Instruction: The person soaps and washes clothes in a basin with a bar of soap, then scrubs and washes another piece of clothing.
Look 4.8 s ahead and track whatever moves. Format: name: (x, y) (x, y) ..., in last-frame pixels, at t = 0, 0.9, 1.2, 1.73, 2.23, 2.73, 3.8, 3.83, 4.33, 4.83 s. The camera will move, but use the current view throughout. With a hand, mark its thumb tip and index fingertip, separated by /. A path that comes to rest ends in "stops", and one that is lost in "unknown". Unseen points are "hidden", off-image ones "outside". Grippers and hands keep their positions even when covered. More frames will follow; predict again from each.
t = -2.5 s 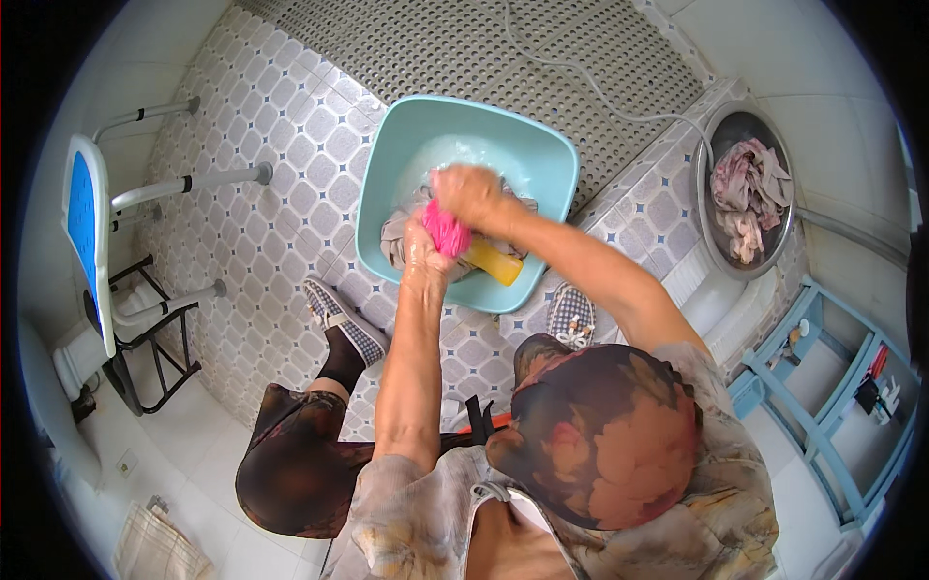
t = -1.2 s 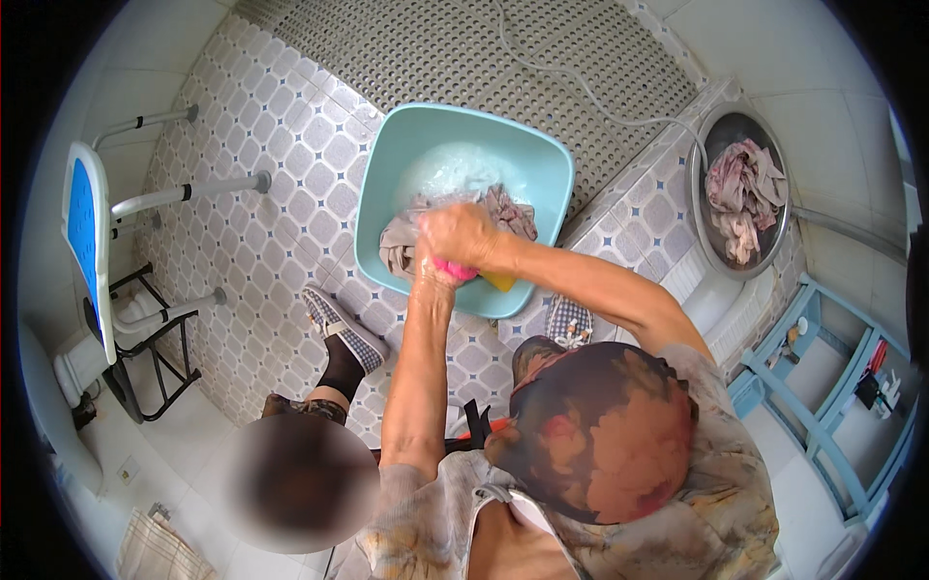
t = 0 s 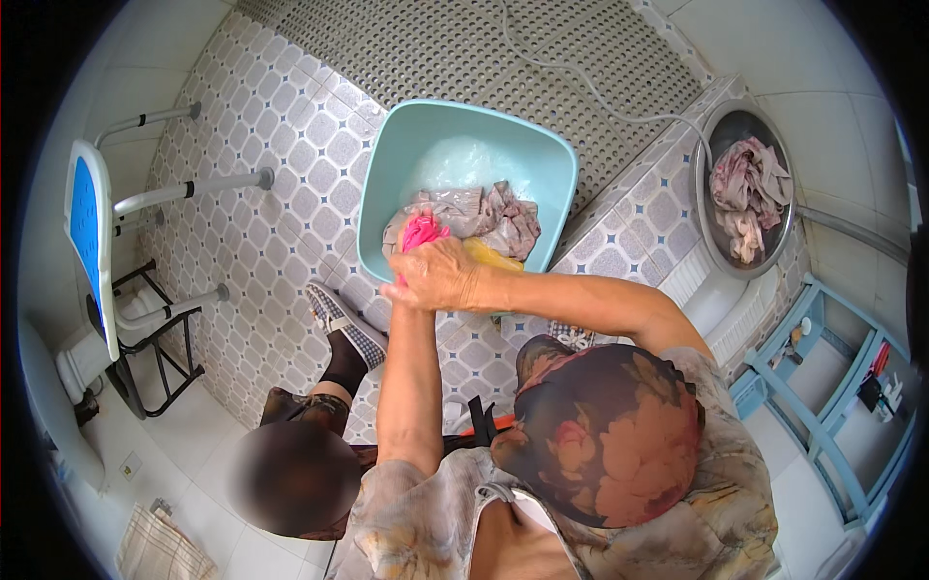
pink striped garment: (422, 232) (439, 208) (441, 200) (423, 205) (413, 225) (424, 250) (452, 227) (457, 212) (418, 241) (447, 216)
yellow soap bar: (493, 258) (493, 258) (493, 258) (497, 243) (499, 234) (468, 188) (449, 223) (437, 246) (470, 222) (500, 202)
left hand: (401, 229)/(413, 220) (423, 204)/(420, 181) (433, 233)/(424, 218) (413, 233)/(402, 219) (408, 244)/(390, 214) (411, 288)/(406, 263) (437, 293)/(434, 295) (438, 290)/(434, 293) (368, 293)/(364, 289) (439, 263)/(419, 237)
right hand: (398, 276)/(410, 267) (445, 203)/(456, 189) (444, 162)/(450, 159) (491, 267)/(481, 246) (476, 230)/(472, 222) (456, 198)/(448, 168) (441, 226)/(444, 203) (426, 247)/(427, 222) (490, 174)/(495, 163) (488, 160)/(462, 168)

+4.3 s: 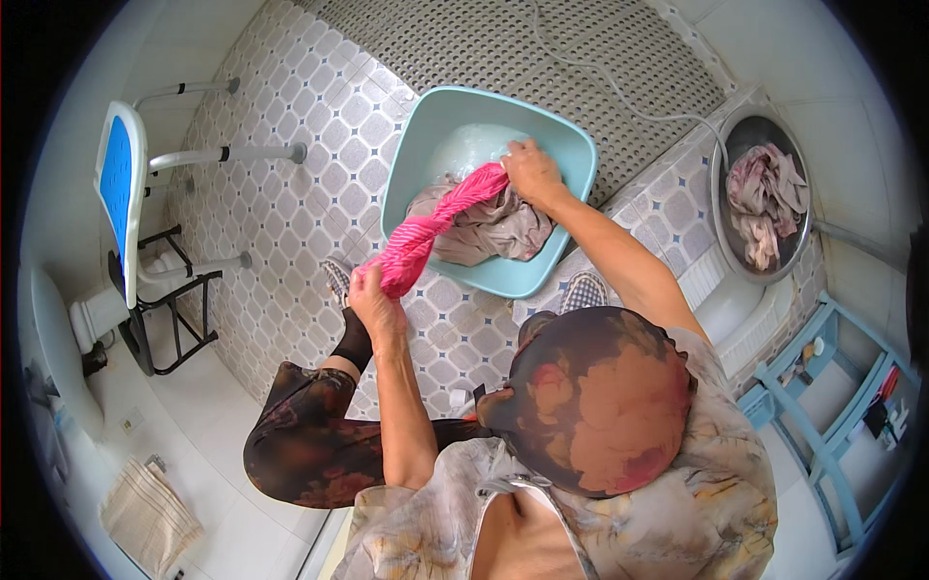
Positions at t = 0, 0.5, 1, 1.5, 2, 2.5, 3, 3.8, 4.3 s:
pink striped garment: (433, 222) (461, 199) (438, 198) (453, 245) (423, 245) (439, 210) (484, 235) (425, 240) (428, 264)
yellow soap bar: (477, 196) (510, 179) (407, 249) (461, 227) (512, 209) stops
left hand: (379, 267)/(376, 262) (451, 246)/(434, 219) (402, 232)/(419, 218) (421, 251)/(430, 245) (391, 243)/(410, 225) (429, 199)/(444, 194) (470, 204)/(483, 199) (428, 210)/(442, 202) (463, 202)/(481, 199)
right hand: (507, 163)/(512, 154) (504, 146)/(479, 153) (405, 249)/(385, 229) (477, 204)/(469, 184) (462, 221)/(446, 202) (417, 241)/(421, 234) (466, 190)/(474, 190) (420, 255)/(418, 232) (430, 258)/(438, 251)

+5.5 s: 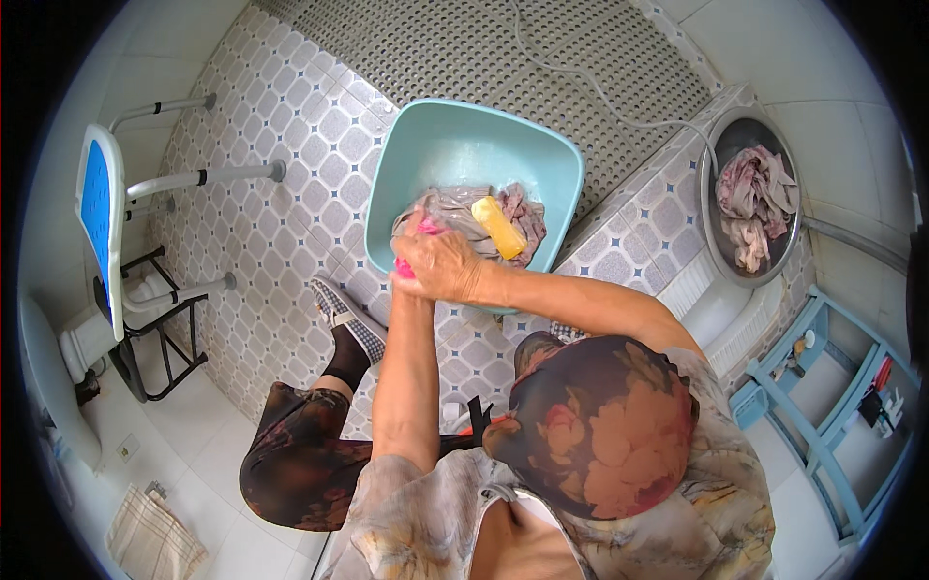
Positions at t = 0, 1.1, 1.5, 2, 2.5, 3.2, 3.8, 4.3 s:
pink striped garment: (411, 261) (457, 170) (460, 164) (440, 217) (463, 246) (444, 168) (430, 274) (434, 241)
left hand: (415, 202)/(432, 202) (406, 222)/(410, 217) (411, 221)/(416, 216) (419, 201)/(434, 196) (456, 212)/(465, 198) (395, 201)/(406, 196) (426, 211)/(442, 204) (411, 215)/(423, 208)
right hand: (404, 266)/(413, 252) (496, 175)/(485, 156) (479, 164)/(464, 127) (443, 227)/(431, 221) (452, 207)/(460, 208) (477, 182)/(468, 168) (409, 243)/(416, 236) (427, 202)/(435, 204)

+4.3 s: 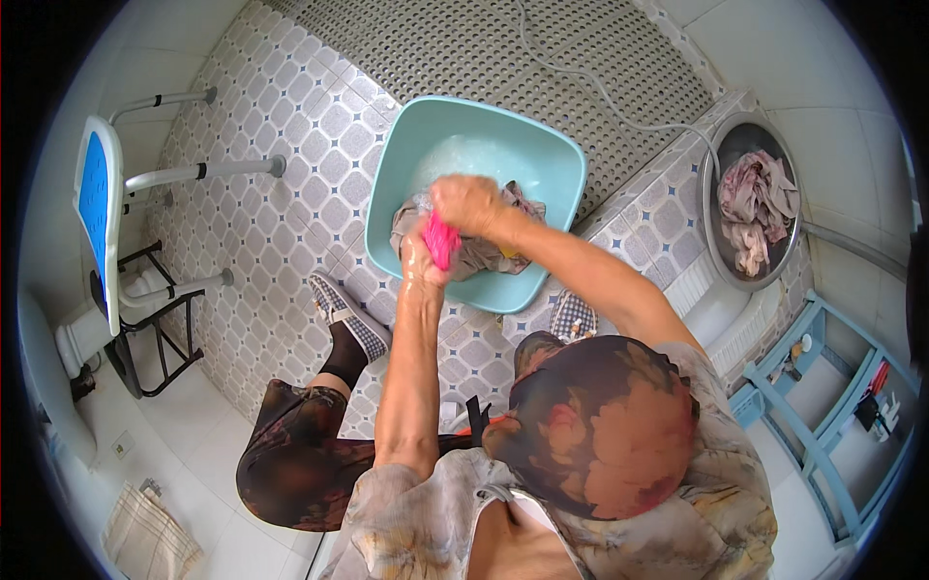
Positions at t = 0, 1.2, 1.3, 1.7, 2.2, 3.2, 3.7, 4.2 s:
pink striped garment: (440, 238) (441, 172) (425, 182) (442, 202) (461, 216) (408, 257) (447, 229) (467, 166)
left hand: (417, 211)/(429, 205) (414, 208)/(429, 203) (408, 204)/(426, 196) (437, 204)/(459, 203) (446, 192)/(465, 186) (423, 203)/(439, 193) (433, 203)/(442, 208) (429, 209)/(438, 208)
right hand: (434, 199)/(442, 200) (468, 189)/(457, 190) (435, 212)/(424, 216) (420, 238)/(425, 237) (470, 178)/(478, 178) (405, 254)/(417, 247) (453, 199)/(457, 197) (494, 181)/(495, 163)

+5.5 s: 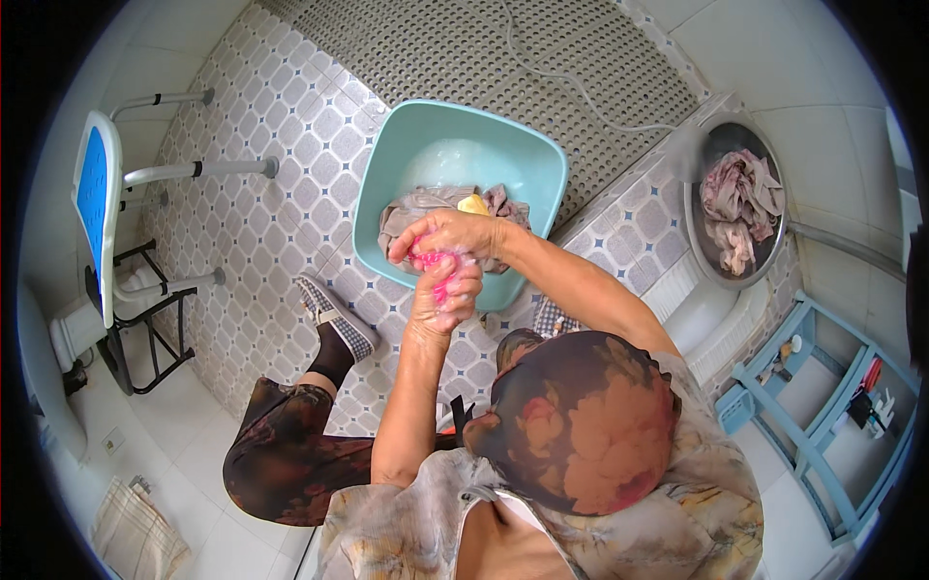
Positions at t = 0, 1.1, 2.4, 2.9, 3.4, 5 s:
pink striped garment: (437, 268) (425, 270) (418, 244) (473, 257) (728, 267) (692, 265)
yellow soap bar: (475, 207) (475, 207) (475, 207) (475, 207) (475, 207) (446, 191)
grey-beige garment: (440, 202) (440, 202) (440, 202) (440, 202) (440, 202) (449, 238)
left hand: (441, 259)/(464, 260) (447, 256)/(448, 261) (423, 247)/(402, 228) (407, 210)/(430, 216) (397, 242)/(397, 241) (445, 302)/(447, 286)
right hand: (419, 258)/(391, 257) (408, 255)/(380, 260) (400, 229)/(408, 221) (468, 220)/(466, 213) (739, 261)/(744, 252) (465, 196)/(473, 184)

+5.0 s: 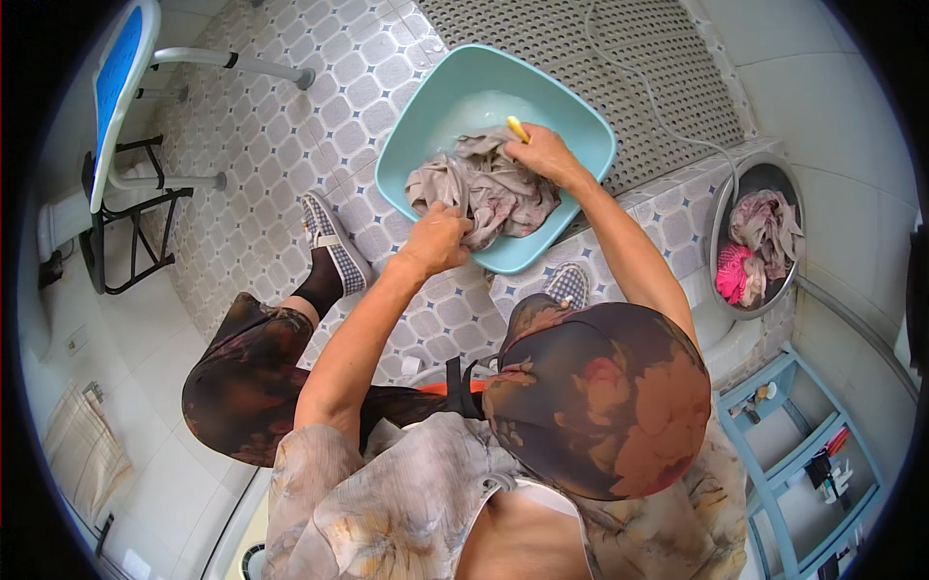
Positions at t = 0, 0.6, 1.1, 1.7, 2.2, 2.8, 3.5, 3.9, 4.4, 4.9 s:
yellow soap bar: (518, 130) (606, 78) (569, 89) (677, 38) (691, 5) (557, 113) hidden hidden (486, 233) (455, 217)
grey-beige garment: (483, 188) (510, 156) (502, 159) (544, 117) (520, 80) (477, 152) (480, 166) (492, 165) (470, 180) (491, 171)
left hand: (461, 251)/(467, 236) (472, 227)/(474, 215) (493, 150)/(498, 105) (474, 110)/(486, 91) (383, 15)/(428, 11) (423, 111)/(418, 100) (398, 174)/(420, 134) (418, 193)/(420, 174) (419, 206)/(446, 190) (450, 176)/(459, 188)
right hand: (510, 152)/(519, 144) (583, 108)/(544, 77) (564, 127)/(505, 105) (672, 72)/(608, 26) (702, 47)/outside (526, 147)/(504, 120) (419, 200)/(402, 174) (424, 217)/(416, 191) (466, 176)/(464, 182) (456, 229)/(461, 206)

